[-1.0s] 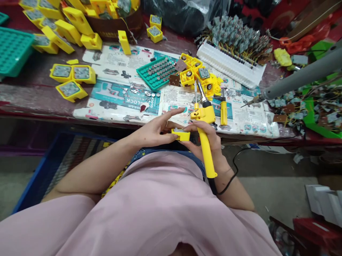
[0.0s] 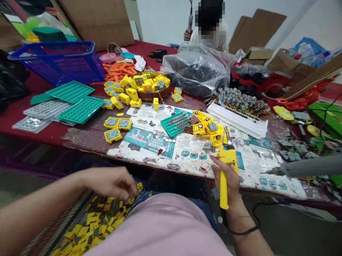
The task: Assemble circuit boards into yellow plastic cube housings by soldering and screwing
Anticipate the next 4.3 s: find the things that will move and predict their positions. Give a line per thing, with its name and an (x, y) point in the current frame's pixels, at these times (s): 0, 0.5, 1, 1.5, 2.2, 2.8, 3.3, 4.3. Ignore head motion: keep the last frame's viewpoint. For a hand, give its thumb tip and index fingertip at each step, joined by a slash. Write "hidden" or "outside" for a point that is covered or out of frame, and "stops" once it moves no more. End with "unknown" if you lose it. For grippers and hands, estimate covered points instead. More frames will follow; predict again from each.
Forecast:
yellow soldering gun: (224, 174) (221, 171) (223, 170) (221, 181) (217, 184) (214, 185) stops
yellow cube housing with circuit board: (177, 97) (178, 97) (188, 138) (184, 165) (190, 169) (191, 173) (190, 172) (189, 170)
right hand: (212, 166)/(212, 160) (211, 164)/(210, 159) (211, 164)/(212, 160) (204, 176)/(210, 170) (198, 183)/(208, 172) (193, 186)/(204, 172) (193, 184)/(203, 172) (190, 183)/(202, 172)

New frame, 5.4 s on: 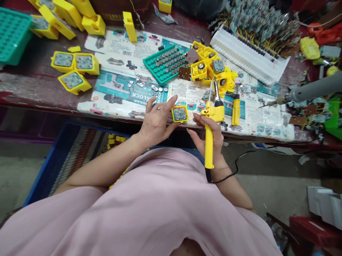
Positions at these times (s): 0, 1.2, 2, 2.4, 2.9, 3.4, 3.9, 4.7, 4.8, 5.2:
yellow soldering gun: (210, 131) (250, 147) (265, 143) (260, 146) (236, 165) (237, 166) (244, 162) stops
left hand: (181, 124)/(177, 96) (178, 121)/(176, 98) (174, 122)/(175, 103) (173, 120)/(176, 105) (174, 120)/(180, 102) (174, 120)/(183, 103) (172, 118)/(186, 105) (175, 117)/(181, 99) stops
right hand: (188, 133)/(200, 118) (241, 164)/(262, 121) (277, 137)/(270, 117) (259, 140)/(257, 125) (210, 151)/(216, 138) (211, 153)/(216, 141) (215, 148)/(217, 137) (215, 146)/(217, 138) (213, 145)/(215, 138) (213, 147)/(212, 137)

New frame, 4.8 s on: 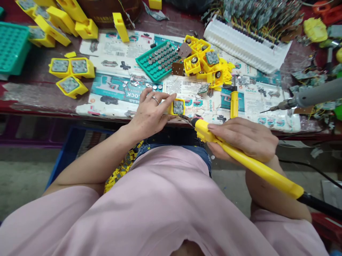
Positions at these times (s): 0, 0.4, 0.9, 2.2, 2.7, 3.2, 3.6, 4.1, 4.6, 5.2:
yellow soldering gun: (237, 154) (237, 153) (238, 154) (239, 152) (251, 146) (263, 140) (258, 137) (264, 136) (231, 121) (220, 118)
yellow cube housing with circuit board: (177, 107) (178, 107) (179, 107) (177, 106) (163, 72) (173, 104) (176, 107) (177, 105) (176, 104) (185, 117)
left hand: (171, 114)/(176, 95) (171, 113)/(176, 95) (169, 114)/(178, 95) (172, 113)/(176, 95) (163, 98)/(163, 63) (169, 115)/(165, 95) (173, 117)/(169, 97) (174, 115)/(171, 95) (172, 113)/(172, 96) (179, 119)/(188, 103)
right hand: (207, 139)/(206, 130) (207, 141)/(203, 130) (210, 141)/(204, 130) (209, 142)/(198, 132) unknown

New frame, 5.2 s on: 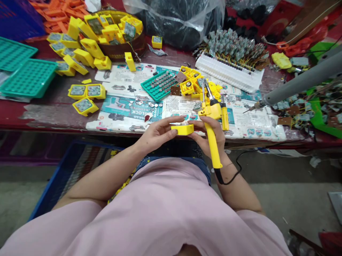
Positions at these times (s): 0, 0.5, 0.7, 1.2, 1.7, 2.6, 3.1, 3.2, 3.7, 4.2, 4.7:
yellow soldering gun: (212, 129) (211, 137) (213, 132) (204, 127) (204, 131) (203, 134) (208, 126) (206, 125) (204, 124) (207, 122) (206, 123)
yellow cube housing with circuit board: (182, 129) (182, 137) (184, 130) (185, 125) (184, 125) (181, 130) hidden hidden hidden hidden hidden
yellow cube housing with circuit board: (157, 42) (157, 42) (157, 42) (157, 42) (157, 42) (157, 42) (157, 42) (157, 42) (157, 39) (162, 40) (172, 122)
left hand: (178, 132)/(185, 118) (176, 142)/(187, 136) (179, 142)/(189, 124) (180, 134)/(188, 120) (177, 132)/(187, 120) (173, 131)/(185, 128) unknown
right hand: (188, 136)/(199, 118) (188, 140)/(197, 127) (190, 137)/(201, 121) (185, 131)/(192, 115) (183, 133)/(193, 116) (181, 139)/(194, 120) (190, 128)/(197, 114) (191, 126)/(196, 114) (192, 122)/(195, 113) (194, 122)/(198, 110) (185, 131)/(195, 114)

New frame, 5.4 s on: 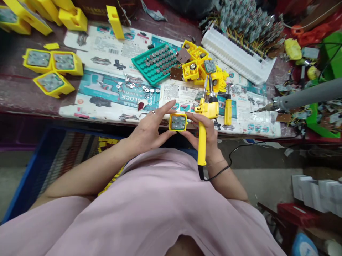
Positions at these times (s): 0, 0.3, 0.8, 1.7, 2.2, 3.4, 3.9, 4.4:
yellow soldering gun: (204, 128) (204, 128) (207, 128) (207, 130) (205, 130) (211, 126) (211, 125) (215, 130)
left hand: (175, 132)/(176, 99) (176, 133)/(176, 99) (173, 131)/(176, 102) (175, 132)/(178, 104) (174, 132)/(176, 104) (182, 125)/(179, 118) (183, 130)/(181, 126) (169, 126)/(174, 117)
right hand: (181, 133)/(193, 115) (182, 134)/(194, 116) (183, 133)/(197, 117) (184, 134)/(198, 117) (184, 133)/(196, 117) (191, 127)/(200, 113) (186, 129)/(200, 112) (192, 129)/(206, 115)

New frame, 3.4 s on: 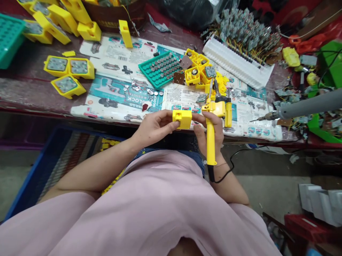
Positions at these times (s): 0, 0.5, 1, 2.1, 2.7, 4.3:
yellow soldering gun: (211, 127) (211, 125) (215, 130) (219, 129) (218, 132) hidden
yellow cube housing with circuit board: (182, 119) (185, 124) (177, 121) (152, 87) (156, 93) (178, 113)
left hand: (183, 125)/(180, 119) (184, 130)/(183, 127) (171, 126)/(176, 117) (145, 76)/(149, 87) (153, 101)/(149, 92) (173, 118)/(179, 109)
right hand: (192, 128)/(201, 114) (187, 130)/(200, 114) (193, 130)/(206, 116) (202, 123)/(211, 115) (200, 127)/(208, 119) unknown

